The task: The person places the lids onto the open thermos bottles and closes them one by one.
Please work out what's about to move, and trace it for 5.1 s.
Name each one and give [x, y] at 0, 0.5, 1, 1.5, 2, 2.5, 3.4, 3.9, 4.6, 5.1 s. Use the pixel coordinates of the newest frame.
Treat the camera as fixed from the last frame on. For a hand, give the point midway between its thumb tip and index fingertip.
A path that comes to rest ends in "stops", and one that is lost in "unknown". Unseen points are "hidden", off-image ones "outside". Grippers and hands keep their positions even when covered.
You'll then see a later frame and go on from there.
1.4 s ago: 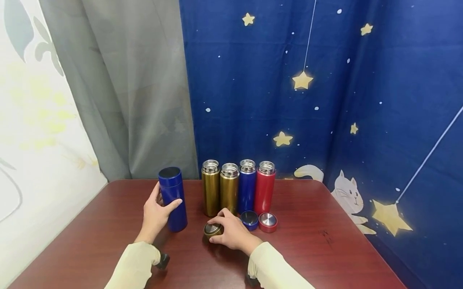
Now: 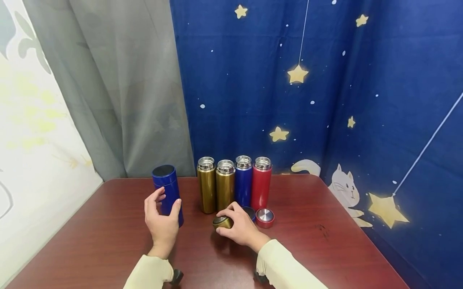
gold thermos lid: [222, 222] [225, 218] [224, 217] [224, 214] [223, 212] [223, 210] [224, 209] [223, 208] [224, 204] [223, 201]
left hand: [165, 195] [179, 198] [191, 197] [194, 196] [196, 191] [199, 185] [201, 188] [200, 188] [200, 190] [199, 191]
right hand: [212, 224] [216, 219] [215, 217] [216, 214] [215, 212] [216, 209] [216, 209] [216, 206] [217, 203] [216, 201]

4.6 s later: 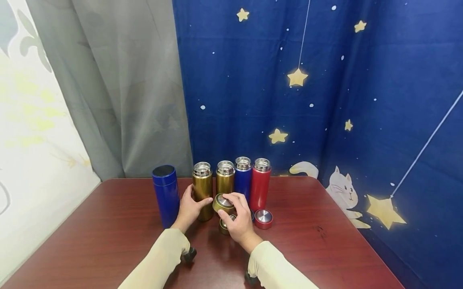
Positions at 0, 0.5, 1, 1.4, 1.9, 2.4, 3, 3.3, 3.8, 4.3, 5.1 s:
gold thermos lid: [224, 204] [223, 201] [223, 199] [223, 200] [221, 199] [220, 196] [220, 193] [219, 190] [218, 186] [218, 184] [209, 181]
gold thermos bottle: [203, 192] [203, 193] [203, 196] [203, 198] [204, 201] [205, 203] [206, 206] [206, 208] [207, 210] stops
left hand: [200, 191] [199, 192] [199, 194] [200, 197] [200, 199] [202, 202] [204, 205] [205, 207] [205, 209] stops
right hand: [217, 203] [216, 201] [218, 200] [219, 201] [217, 201] [217, 198] [217, 195] [217, 192] [215, 188] [212, 184] [202, 182]

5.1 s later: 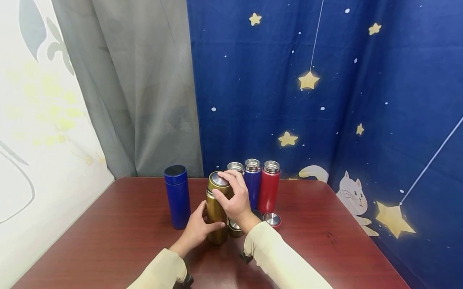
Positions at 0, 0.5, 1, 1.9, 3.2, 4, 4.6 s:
left hand: [215, 211] [215, 213] [216, 210] [214, 198] stops

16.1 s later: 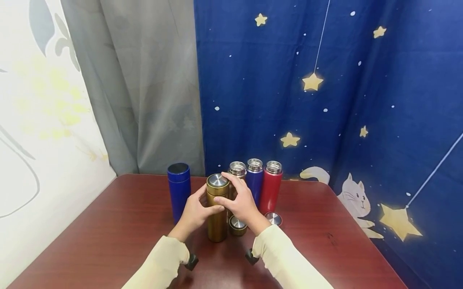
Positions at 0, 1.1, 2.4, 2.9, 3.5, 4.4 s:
gold thermos lid: [218, 184] [216, 179] [215, 174] [214, 172] [214, 169] [212, 166]
gold thermos bottle: [217, 213] [216, 206] [215, 200] [214, 198] [214, 196] [213, 191]
left hand: [214, 193] [212, 189] [211, 183] [210, 181] [210, 179] [208, 175]
right hand: [214, 186] [224, 193] [231, 204] [233, 206] [233, 209] [231, 222]

